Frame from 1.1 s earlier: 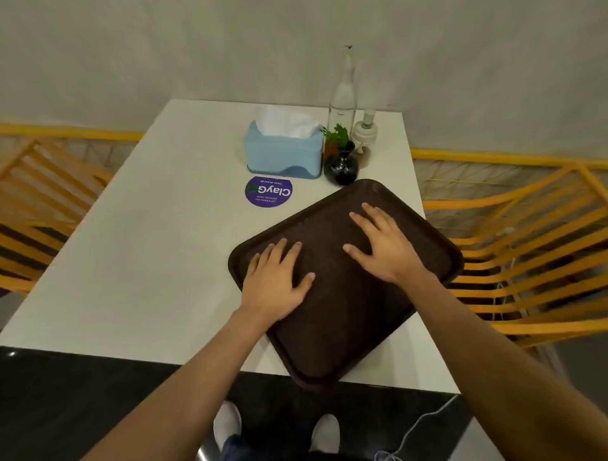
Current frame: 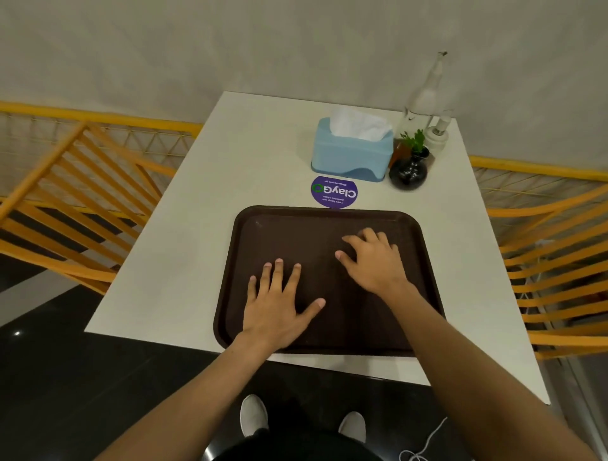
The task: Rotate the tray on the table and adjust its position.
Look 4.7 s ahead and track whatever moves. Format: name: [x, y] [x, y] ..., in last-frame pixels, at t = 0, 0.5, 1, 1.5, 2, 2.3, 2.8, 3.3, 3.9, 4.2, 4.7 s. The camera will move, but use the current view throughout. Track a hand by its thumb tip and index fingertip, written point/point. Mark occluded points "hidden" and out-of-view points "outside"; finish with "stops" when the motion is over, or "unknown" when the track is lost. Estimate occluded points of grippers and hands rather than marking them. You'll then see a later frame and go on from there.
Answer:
dark brown plastic tray: [329, 276] [291, 276] [264, 270] [256, 262] [224, 260] [212, 249] [219, 227] [222, 226] [221, 227] [220, 228] [224, 214]
left hand: [320, 298]/[297, 261] [260, 287]/[256, 254] [206, 271]/[182, 243] [185, 246]/[164, 226] [155, 244]/[156, 233] [152, 226]/[153, 209] [159, 215]/[157, 192] [162, 213]/[160, 192] [162, 213]/[160, 192] [164, 214]/[161, 192] [207, 188]/[206, 163]
right hand: [339, 251]/[346, 237] [340, 227]/[341, 210] [322, 234]/[332, 230] [307, 225]/[318, 216] [289, 240]/[299, 228] [278, 243]/[291, 230] [284, 226]/[294, 210] [287, 225]/[297, 209] [283, 224]/[297, 209] [284, 224]/[297, 208] [307, 200]/[322, 189]

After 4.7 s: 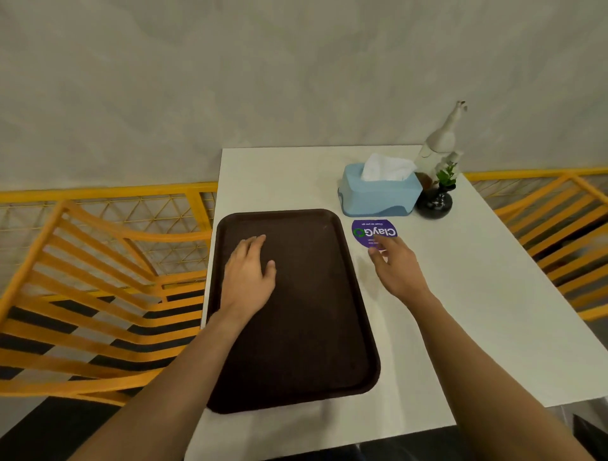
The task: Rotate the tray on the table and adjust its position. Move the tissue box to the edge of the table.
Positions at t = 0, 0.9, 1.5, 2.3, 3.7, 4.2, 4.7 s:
light blue tissue box: [380, 189] [379, 188] [364, 181] [285, 180] [254, 161] [253, 148] [253, 147]
left hand: [270, 261]/[260, 234] [381, 195]/[356, 177] [359, 185]/[339, 170] [274, 184]/[253, 172] [232, 164]/[220, 151] [232, 148]/[218, 138] [232, 148]/[219, 138]
right hand: [370, 251]/[378, 237] [399, 196]/[417, 177] [384, 188]/[397, 173] [308, 183]/[317, 169] [269, 163]/[283, 149] [269, 155]/[281, 143] [270, 152]/[281, 141]

